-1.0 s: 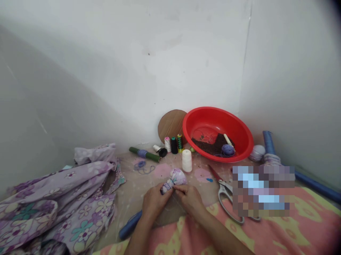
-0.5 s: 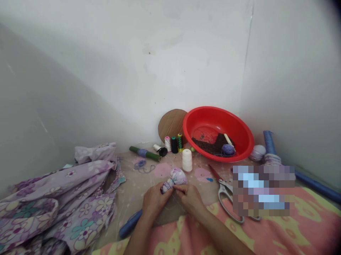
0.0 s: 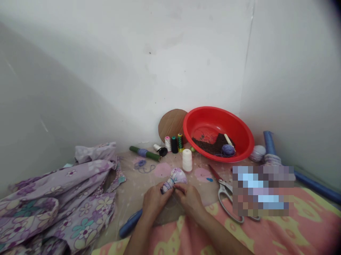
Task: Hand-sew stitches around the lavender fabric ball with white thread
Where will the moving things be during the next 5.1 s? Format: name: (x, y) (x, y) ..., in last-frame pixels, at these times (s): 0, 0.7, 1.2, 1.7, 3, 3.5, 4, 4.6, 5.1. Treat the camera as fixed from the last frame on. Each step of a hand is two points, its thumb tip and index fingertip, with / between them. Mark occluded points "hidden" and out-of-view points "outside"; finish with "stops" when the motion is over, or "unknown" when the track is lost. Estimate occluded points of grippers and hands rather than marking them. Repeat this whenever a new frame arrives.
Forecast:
sewing needle with white thread: (175, 185) hidden hidden hidden (199, 163) (188, 167) (176, 179) (186, 170) (192, 168)
right hand: (178, 191)/(173, 187) (178, 188)/(176, 189) (179, 189)/(179, 191) (177, 186)/(177, 190) (203, 162)/(201, 161) (192, 170)/(188, 168) (179, 181)/(178, 183) (190, 171)/(188, 174) (194, 170)/(193, 171)

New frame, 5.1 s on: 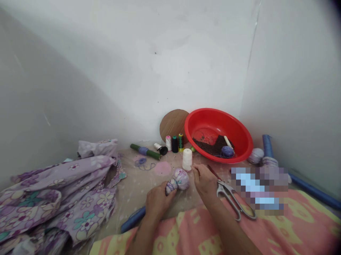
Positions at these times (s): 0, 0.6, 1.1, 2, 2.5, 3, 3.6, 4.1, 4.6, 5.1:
sewing needle with white thread: (192, 166) (185, 171) (204, 163) (190, 171) (180, 177) (177, 181) (175, 184) stops
left hand: (175, 189)/(170, 185) (179, 189)/(179, 189) (171, 193)/(171, 206) (177, 197)/(176, 207) (173, 186)/(169, 186) (171, 186)/(166, 181) stops
right hand: (195, 169)/(193, 170) (189, 172)/(186, 175) (206, 164)/(203, 164) unknown

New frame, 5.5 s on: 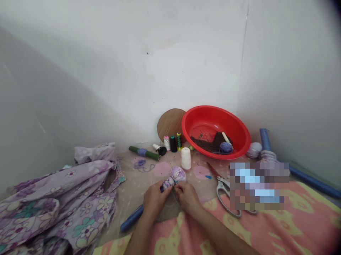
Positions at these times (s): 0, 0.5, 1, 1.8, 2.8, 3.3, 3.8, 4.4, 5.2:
sewing needle with white thread: (174, 186) (174, 185) hidden hidden (186, 168) (209, 158) (221, 153) (200, 167) (176, 185)
right hand: (177, 189)/(174, 193) (178, 190)/(175, 195) (176, 188)/(173, 193) (177, 185)/(177, 188) (189, 167)/(187, 169) (212, 161)/(209, 157) (224, 157)/(220, 153) unknown

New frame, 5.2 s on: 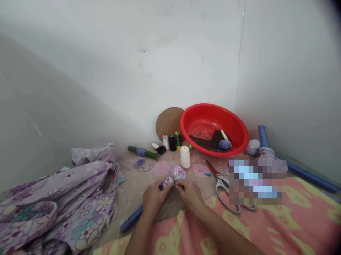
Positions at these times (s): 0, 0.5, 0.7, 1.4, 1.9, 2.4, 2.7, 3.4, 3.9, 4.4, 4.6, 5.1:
sewing needle with white thread: (175, 183) (175, 183) (175, 184) (174, 183) (175, 183) hidden hidden hidden (184, 165) (221, 153) (226, 152) (197, 160)
right hand: (178, 186)/(175, 189) (178, 186)/(173, 186) (178, 187)/(172, 184) (177, 187)/(173, 186) (178, 187)/(174, 190) (177, 185)/(174, 188) (177, 185)/(174, 183) (175, 181)/(173, 180) (186, 163)/(185, 166) (225, 156)/(221, 152) (230, 156)/(226, 151) (200, 164)/(196, 161)

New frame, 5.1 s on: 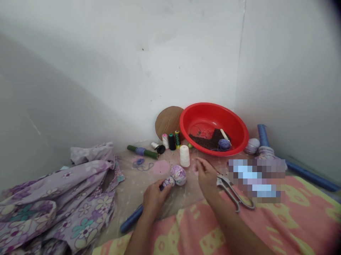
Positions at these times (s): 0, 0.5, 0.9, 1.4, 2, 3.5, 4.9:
sewing needle with white thread: (196, 159) (175, 180) (174, 182) (174, 182) (174, 181) hidden (199, 159)
right hand: (199, 163)/(195, 160) (179, 183)/(174, 184) (178, 186)/(171, 184) (178, 186)/(171, 183) (178, 186)/(174, 186) (179, 181)/(176, 178) (201, 158)/(199, 159)

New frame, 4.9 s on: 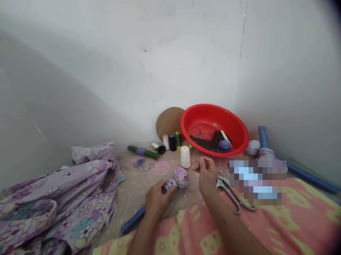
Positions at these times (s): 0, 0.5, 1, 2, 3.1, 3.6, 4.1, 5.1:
sewing needle with white thread: (200, 160) (219, 152) (209, 155) (175, 181) (175, 181) (175, 180) hidden hidden
right hand: (202, 159)/(200, 160) (221, 156)/(218, 152) (213, 158)/(210, 153) (178, 185)/(172, 183) stops

